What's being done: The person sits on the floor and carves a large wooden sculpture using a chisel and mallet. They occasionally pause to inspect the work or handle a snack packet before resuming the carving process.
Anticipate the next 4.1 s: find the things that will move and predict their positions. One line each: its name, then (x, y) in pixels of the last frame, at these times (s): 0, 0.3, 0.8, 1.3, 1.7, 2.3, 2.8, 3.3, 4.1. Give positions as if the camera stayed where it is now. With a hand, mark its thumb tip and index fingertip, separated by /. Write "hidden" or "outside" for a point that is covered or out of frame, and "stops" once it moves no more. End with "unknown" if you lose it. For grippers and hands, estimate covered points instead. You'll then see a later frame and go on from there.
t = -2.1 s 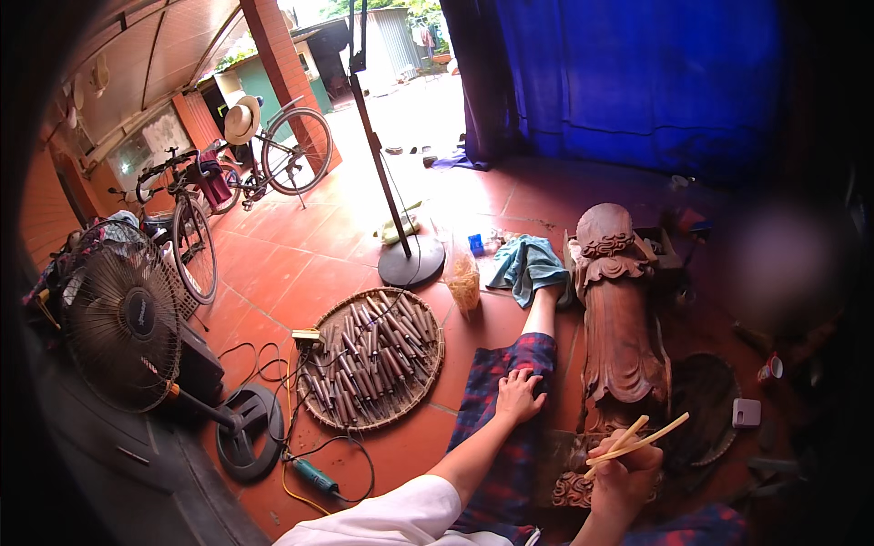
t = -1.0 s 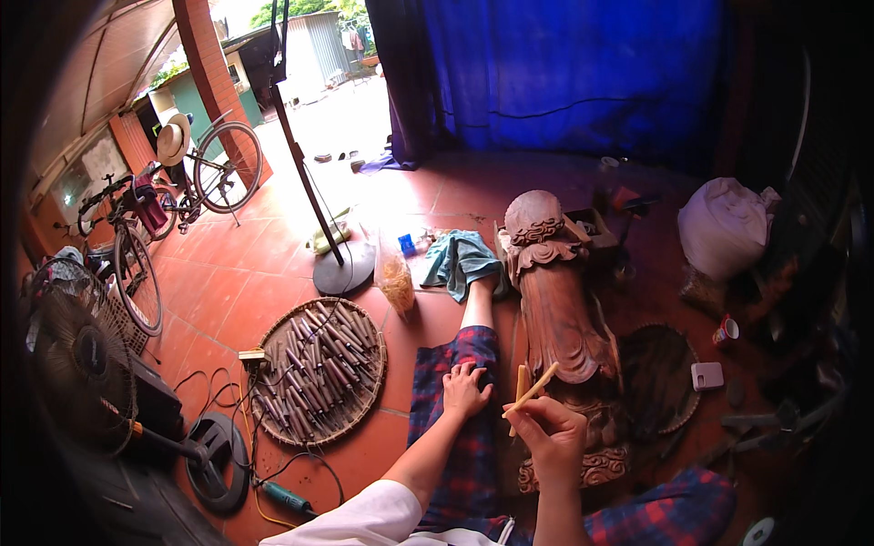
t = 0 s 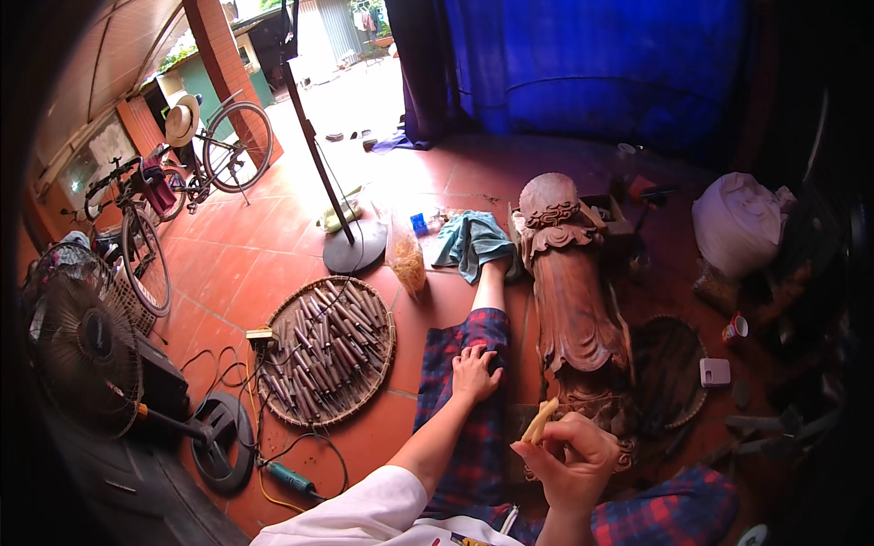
thin yellow snack sticks: (539, 422) (536, 393) (541, 513) (555, 526) (577, 513) (608, 496) (641, 522) (615, 473) (603, 465)
right hand: (510, 443)/(530, 436) (512, 419)/(533, 416) (500, 496)/(542, 484) (513, 522)/(553, 512) (541, 536)/(557, 496) (610, 529)/(582, 524) outside (618, 497)/(588, 489) (610, 480)/(580, 479)

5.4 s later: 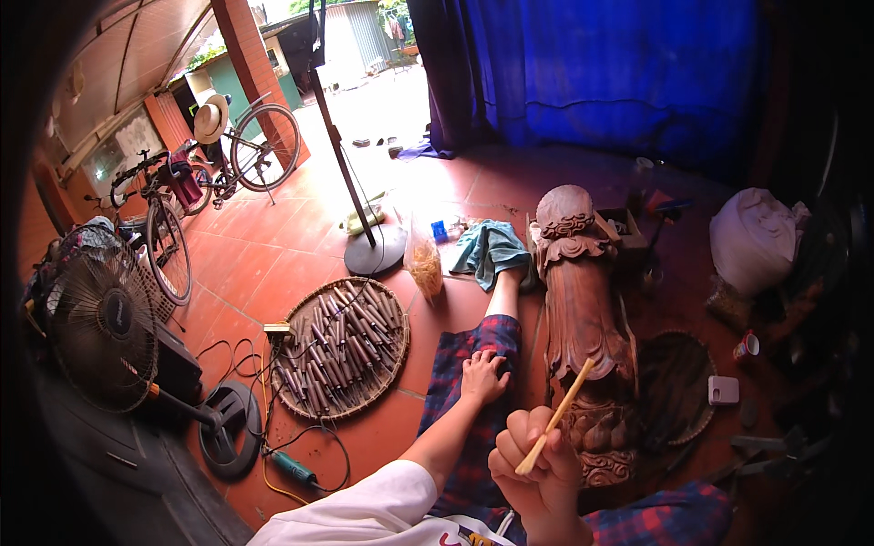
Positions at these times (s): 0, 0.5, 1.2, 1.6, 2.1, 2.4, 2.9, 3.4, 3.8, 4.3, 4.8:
thin yellow snack sticks: (556, 418) (555, 489) (553, 483) (553, 489) (580, 516) (559, 491) (503, 482) (503, 503) (503, 503) (500, 508) (518, 407)
right hand: (554, 429)/(530, 442) (549, 515)/(513, 512) (542, 521)/(510, 519) (539, 538)/(507, 530) outside (545, 532)/(514, 529) (455, 471)/(484, 448) (457, 494)/(486, 472) (456, 495)/(487, 474) (456, 498)/(483, 477) (483, 425)/(500, 420)

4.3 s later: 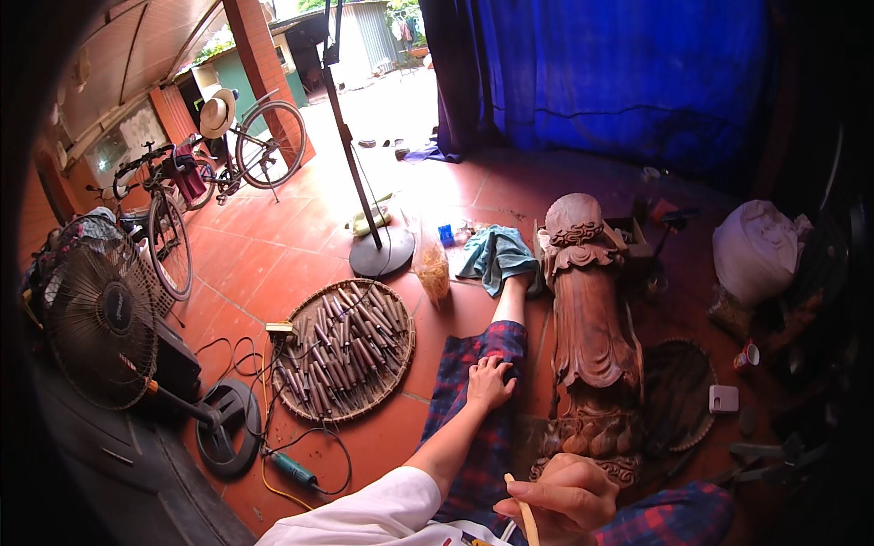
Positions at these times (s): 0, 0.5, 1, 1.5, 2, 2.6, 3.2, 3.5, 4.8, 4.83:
thin yellow snack sticks: (526, 513) (538, 413) (522, 495) (531, 515) (525, 518) (551, 538) (560, 524) (543, 517) (550, 525) (550, 525)
right hand: (480, 504)/(511, 483) (504, 432)/(520, 426) (475, 487)/(506, 466) (483, 509)/(523, 486) (480, 542)/(519, 531) (555, 542)/(513, 497) (586, 504)/(542, 503) (574, 490)/(532, 489) (581, 502)/(542, 503) (581, 502)/(542, 503)

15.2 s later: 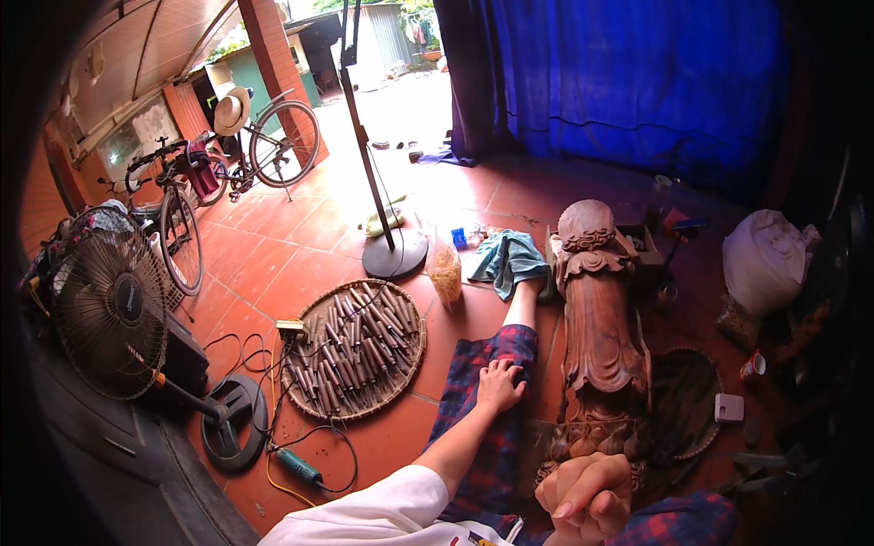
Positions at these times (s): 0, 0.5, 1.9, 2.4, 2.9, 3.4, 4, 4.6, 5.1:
right hand: (614, 506)/(551, 515) (624, 505)/(553, 520) (689, 539)/outside outside outside/(452, 535) outside (617, 463)/(530, 528) (604, 470)/(529, 527) (601, 477)/(534, 527)

